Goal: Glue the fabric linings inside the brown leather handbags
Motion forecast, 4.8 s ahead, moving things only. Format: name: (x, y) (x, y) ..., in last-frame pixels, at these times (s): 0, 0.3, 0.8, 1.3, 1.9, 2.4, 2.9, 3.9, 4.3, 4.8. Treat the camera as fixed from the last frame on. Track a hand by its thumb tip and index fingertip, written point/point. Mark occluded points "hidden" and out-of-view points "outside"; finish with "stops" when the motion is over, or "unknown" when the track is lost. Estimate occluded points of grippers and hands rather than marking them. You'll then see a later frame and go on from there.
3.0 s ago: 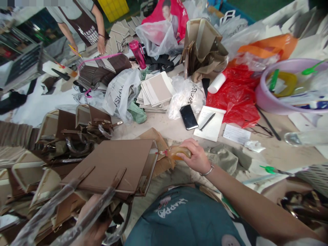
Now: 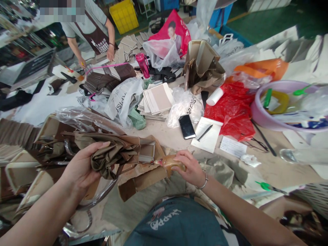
brown leather handbag with fabric lining: (117, 154) (118, 151) (122, 140) (125, 135) (126, 135) (128, 134) stops
amber glue squeeze bottle: (171, 163) (172, 160) (169, 159) (173, 142) (175, 126) (177, 123) (179, 128) (177, 133) (177, 134) (175, 137)
left hand: (108, 148)/(112, 147) (110, 143)/(115, 141) (117, 130)/(122, 129) (120, 121)/(126, 120) stops
right hand: (174, 166)/(174, 159) (175, 166)/(172, 163) (175, 164)/(170, 163) (178, 149)/(177, 144) (178, 136)/(180, 129) (179, 131)/(183, 122) (180, 134)/(183, 127) (178, 136)/(181, 129) (178, 137)/(181, 132) (177, 142)/(178, 136)

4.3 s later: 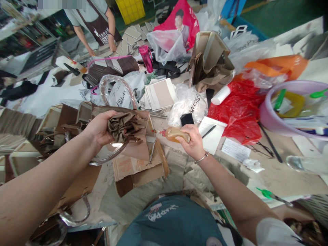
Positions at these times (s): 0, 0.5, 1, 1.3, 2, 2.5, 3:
brown leather handbag with fabric lining: (127, 131) (126, 130) (126, 130) (126, 130) (126, 133) (127, 134) (123, 138)
amber glue squeeze bottle: (176, 135) (174, 137) (171, 134) (171, 142) (172, 143) (173, 149) (173, 151)
left hand: (120, 117)/(127, 117) (120, 117)/(129, 115) (121, 116)/(129, 116) (122, 117)/(131, 116) (122, 120)/(129, 120) (122, 121)/(129, 121) (119, 125)/(125, 125)
right hand: (177, 138)/(180, 132) (175, 143)/(177, 136) (174, 140)/(176, 133) (172, 145)/(173, 140) (174, 142)/(177, 138) (175, 146)/(178, 141) (175, 150)/(178, 145)

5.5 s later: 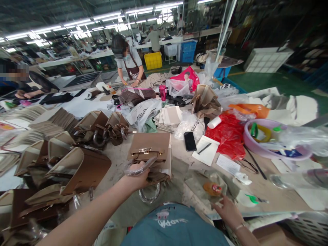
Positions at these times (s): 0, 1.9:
left hand: (148, 179)/(147, 175) (159, 171)/(161, 173)
right hand: (211, 201)/(216, 197) (158, 170)/(156, 173)

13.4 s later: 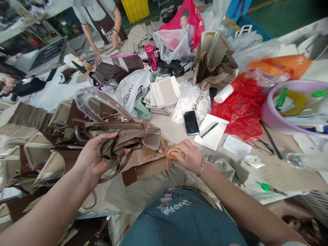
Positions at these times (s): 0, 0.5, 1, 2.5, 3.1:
brown leather handbag with fabric lining: (122, 140) (125, 135) (123, 139) (128, 130) (129, 123)
amber glue squeeze bottle: (174, 152) (174, 150) (177, 148) (178, 145) (183, 131)
left hand: (116, 139)/(120, 136) (118, 136)/(121, 132) (116, 138)/(120, 132) (122, 130)/(125, 126) (126, 122)/(130, 118)
right hand: (174, 152)/(174, 150) (179, 155)/(176, 154) (180, 154)/(177, 154) (180, 144)/(180, 141) (185, 134)/(186, 129)

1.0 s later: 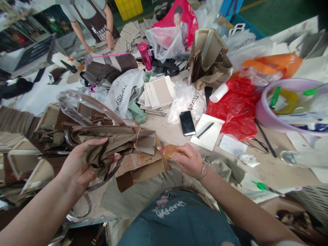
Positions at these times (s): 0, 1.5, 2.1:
brown leather handbag with fabric lining: (114, 145) (119, 136) (120, 128)
amber glue squeeze bottle: (172, 152) (173, 148) (177, 135)
left hand: (106, 144)/(111, 138) (112, 135)/(115, 131) (117, 127)/(121, 122)
right hand: (176, 158)/(172, 158) (175, 147)/(175, 144) (180, 137)/(181, 132)

